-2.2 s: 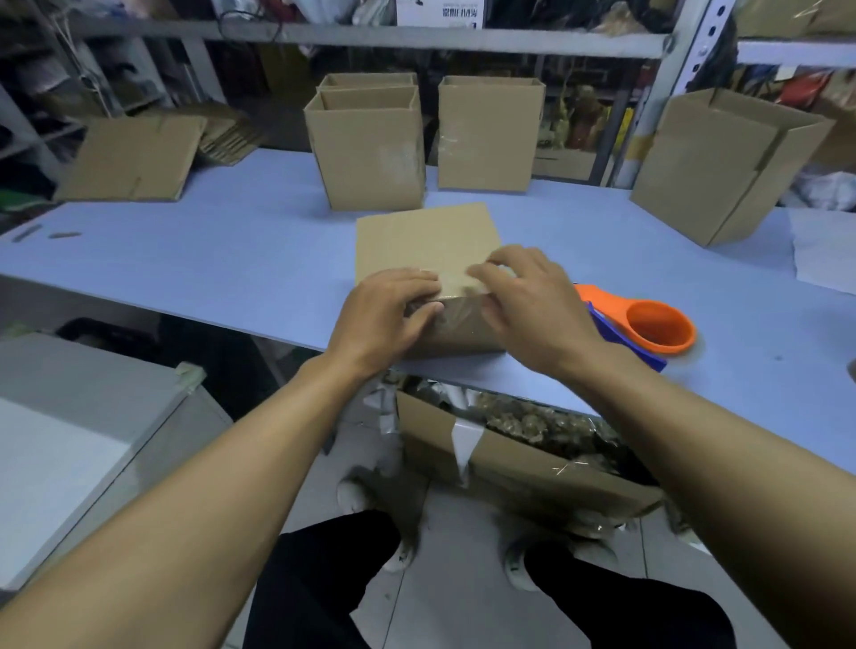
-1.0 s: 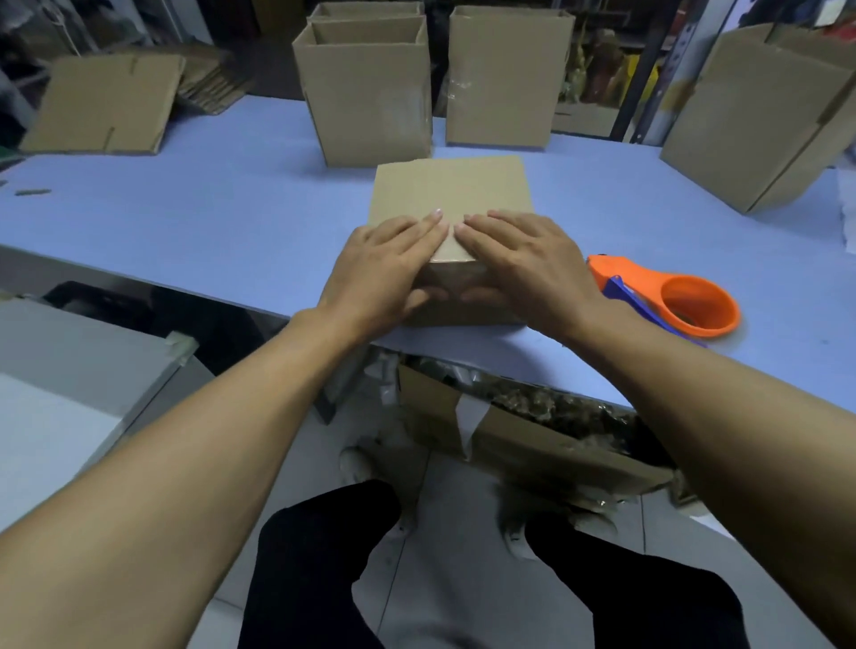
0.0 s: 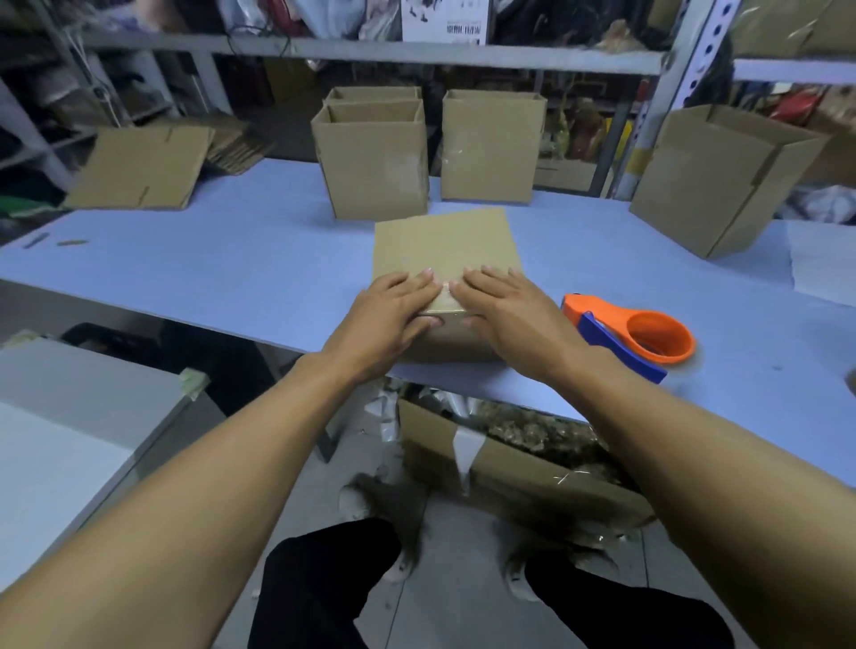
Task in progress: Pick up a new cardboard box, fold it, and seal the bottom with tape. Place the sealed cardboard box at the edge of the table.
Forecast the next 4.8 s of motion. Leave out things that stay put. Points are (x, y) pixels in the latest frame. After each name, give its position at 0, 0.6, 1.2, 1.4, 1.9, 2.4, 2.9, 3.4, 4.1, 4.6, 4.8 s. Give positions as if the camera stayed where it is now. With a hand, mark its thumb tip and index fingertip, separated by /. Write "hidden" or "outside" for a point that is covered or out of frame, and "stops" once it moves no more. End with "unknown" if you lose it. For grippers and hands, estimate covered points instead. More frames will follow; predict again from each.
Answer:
small brown cardboard box: (447, 278) (449, 271) (470, 193) (463, 186) (448, 273) (477, 210) (485, 166) stops
left hand: (437, 318)/(435, 281) (445, 224)/(444, 240) (408, 223)/(392, 232) (402, 222)/(406, 228) (394, 302)/(390, 299) (431, 235)/(425, 239) (449, 187)/(443, 191) (440, 196)/(436, 197) (560, 206)/(558, 154) (760, 234)/(757, 178) (748, 235)/(736, 195)
right hand: (467, 311)/(454, 276) (486, 326)/(465, 234) (518, 234)/(581, 154) (519, 228)/(577, 156) (491, 318)/(498, 285) (512, 248)/(514, 237) (515, 199)/(518, 194) (521, 218)/(546, 195) (665, 236)/(685, 157) (838, 266)/outside (827, 251)/(853, 202)

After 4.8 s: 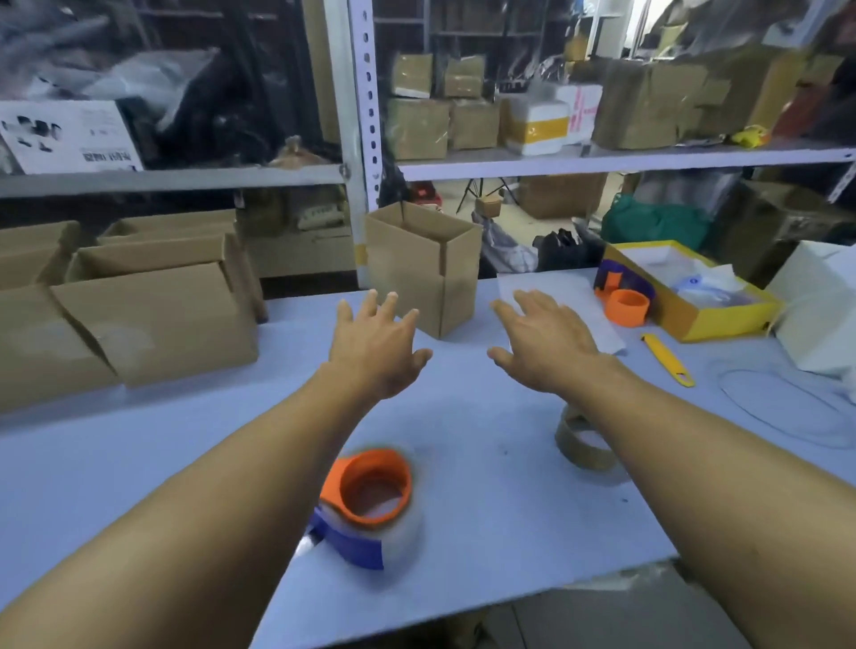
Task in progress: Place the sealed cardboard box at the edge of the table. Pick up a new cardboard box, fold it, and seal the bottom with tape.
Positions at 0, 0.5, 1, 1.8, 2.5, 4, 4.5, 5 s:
small brown cardboard box: (423, 266) (425, 268) (414, 283) (101, 465) (97, 511) (60, 541) (45, 575) (21, 614)
orange and blue tape dispenser: (364, 503) (364, 503) (364, 503) (364, 503) (364, 503) (364, 503) (352, 475) (300, 482)
left hand: (429, 346)/(414, 304) (449, 303)/(404, 273) (397, 288)/(387, 263) (50, 583)/(57, 583) (17, 617)/outside (64, 610)/(79, 579) (115, 592)/(124, 589) (126, 513)/(144, 528)
right hand: (491, 345)/(497, 295) (455, 291)/(487, 259) (435, 296)/(435, 300) (144, 505)/(86, 445) (121, 552)/(99, 500) (174, 524)/(152, 501) (317, 505)/(326, 485) (288, 486)/(288, 489)

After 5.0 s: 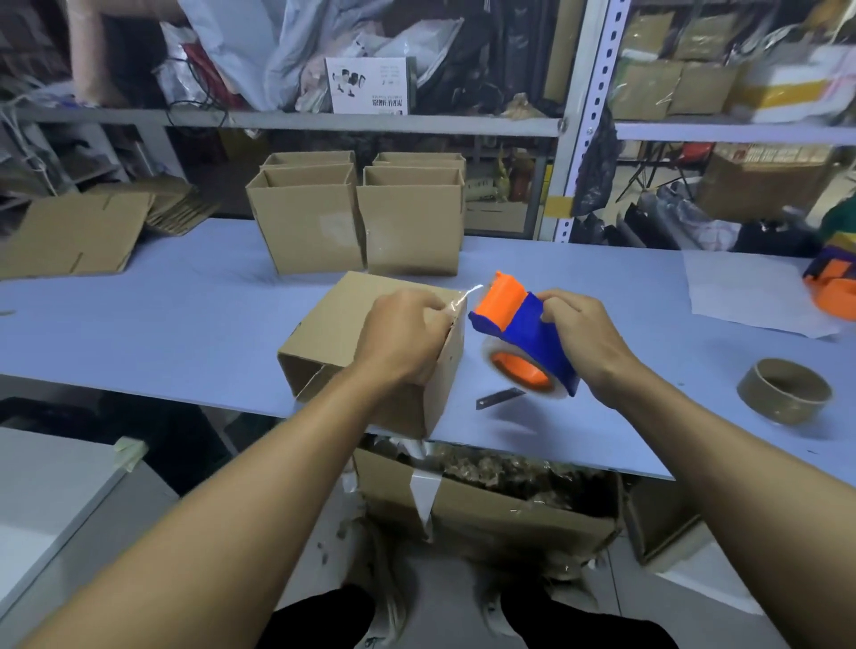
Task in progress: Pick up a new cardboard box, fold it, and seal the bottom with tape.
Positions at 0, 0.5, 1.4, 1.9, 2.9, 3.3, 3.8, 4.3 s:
small brown cardboard box: (374, 351) (395, 355) (395, 355) (395, 355) (379, 345) stops
orange and blue tape dispenser: (524, 337) (521, 333) (513, 336) (533, 358) (539, 358) (532, 359) (535, 373) (510, 365)
left hand: (444, 305)/(442, 324) (456, 283)/(457, 289) (466, 277)/(463, 275) (393, 300)/(394, 305) (446, 305)/(439, 296) (460, 359)/(437, 296) (436, 349)/(432, 298) (454, 324)/(435, 313)
right hand: (550, 313)/(536, 325) (509, 298)/(509, 297) (486, 309)/(503, 257) (491, 338)/(495, 292) (493, 343)/(492, 299) (482, 353)/(493, 315) (481, 358)/(499, 328) (453, 354)/(478, 336)

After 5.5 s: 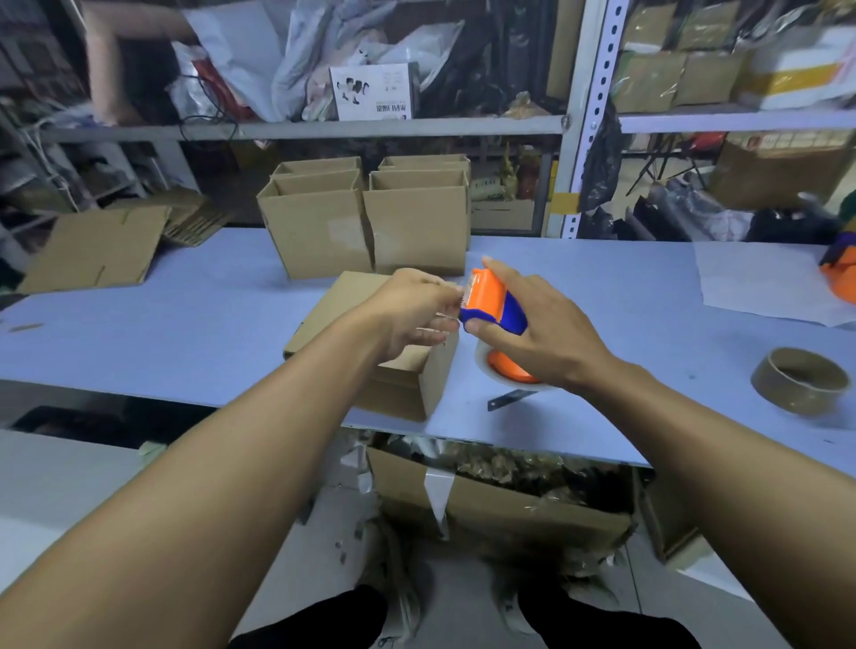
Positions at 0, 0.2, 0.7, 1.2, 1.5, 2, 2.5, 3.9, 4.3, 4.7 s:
small brown cardboard box: (377, 348) (377, 348) (377, 348) (382, 341) (374, 340) (375, 336) (374, 336) (367, 331) (366, 332) (374, 324)
orange and blue tape dispenser: (508, 328) (504, 329) (502, 343) (525, 351) (523, 351) (520, 351) (522, 359) (498, 363) (538, 361) (536, 344)
left hand: (463, 295)/(471, 304) (448, 281)/(445, 299) (410, 297)/(404, 313) (391, 307)/(393, 311) (400, 308)/(387, 320) (389, 307)/(384, 293) (426, 349)/(436, 302) (433, 339)/(427, 295) (425, 336)/(425, 290) (415, 354)/(424, 306)
right hand: (474, 317)/(489, 254) (468, 311)/(481, 247) (461, 329)/(470, 272) (481, 339)/(486, 284) (474, 340)/(480, 288) (466, 347)/(473, 291) (469, 353)/(476, 302) (443, 364)/(465, 356) (485, 356)/(506, 340) (502, 361)/(491, 296)

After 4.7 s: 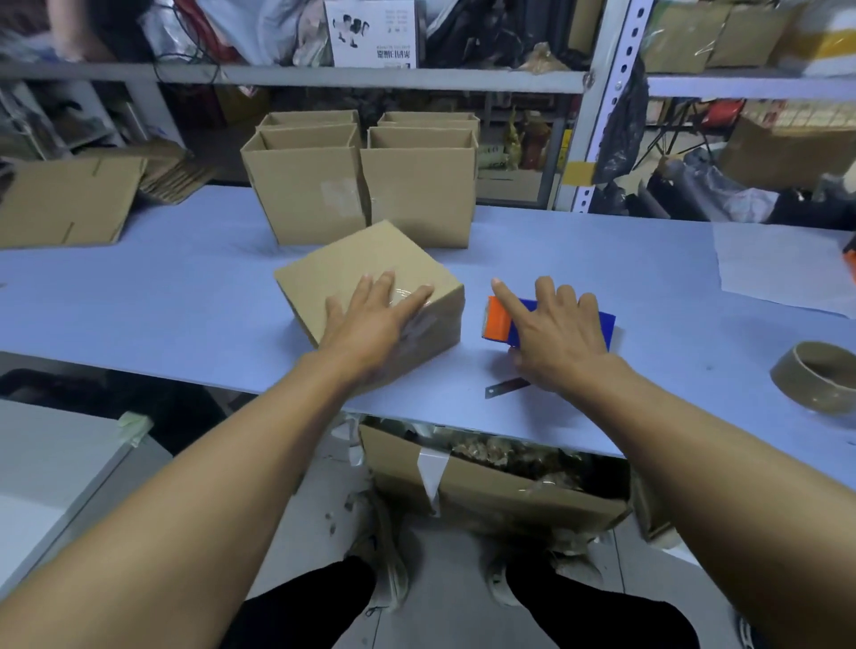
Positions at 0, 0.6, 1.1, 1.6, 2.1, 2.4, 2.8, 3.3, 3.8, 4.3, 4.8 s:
small brown cardboard box: (372, 301) (353, 314) (340, 314) (347, 313) (349, 314) (348, 310) (349, 307) (351, 308) (336, 307) (370, 239) (350, 216)
orange and blue tape dispenser: (548, 329) (536, 359) stops
left hand: (415, 335)/(426, 282) (362, 352)/(359, 307) (350, 335)/(357, 321) (355, 332)/(358, 307) (348, 345)/(353, 323) (342, 346)/(333, 328) (368, 342)/(349, 284) (360, 370)/(347, 282) (355, 284)/(343, 267) (291, 202)/(278, 190) (301, 255)/(283, 265)
right hand: (510, 345)/(501, 274) (465, 349)/(465, 288) (360, 332)/(368, 310) (363, 321)/(369, 311) (387, 329)/(382, 319) (382, 354)/(378, 307) (360, 353)/(369, 289) (409, 351)/(369, 280) (401, 382)/(384, 264) (401, 291)/(462, 199) (411, 240)/(444, 204)

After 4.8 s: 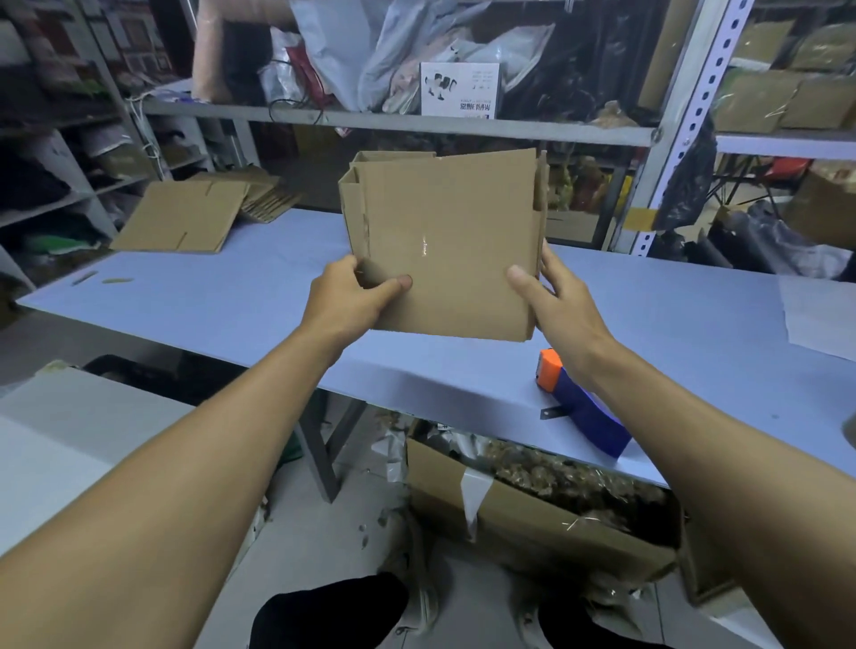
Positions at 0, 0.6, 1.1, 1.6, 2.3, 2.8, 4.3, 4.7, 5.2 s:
small brown cardboard box: (452, 245) (440, 341) (458, 335) (438, 347) (452, 341) (456, 339) (493, 350) stops
orange and blue tape dispenser: (591, 400) (591, 400) (591, 400) (591, 400) (591, 400) (591, 400) (600, 358) (598, 350) (593, 339)
left hand: (405, 274)/(385, 281) (385, 325)/(378, 344) (382, 341)/(399, 317) (373, 329)/(360, 332) (423, 358)/(389, 346) (454, 364)/(453, 365) (570, 289)/(561, 310) (566, 295)/(566, 299) (563, 266)/(566, 281)
right hand: (504, 268)/(527, 240) (497, 322)/(496, 322) (404, 373)/(439, 347) (470, 375)/(454, 328) (468, 361)/(475, 359) (481, 368)/(478, 359) (625, 351)/(593, 337) (578, 361)/(593, 314) (580, 338)/(598, 318)

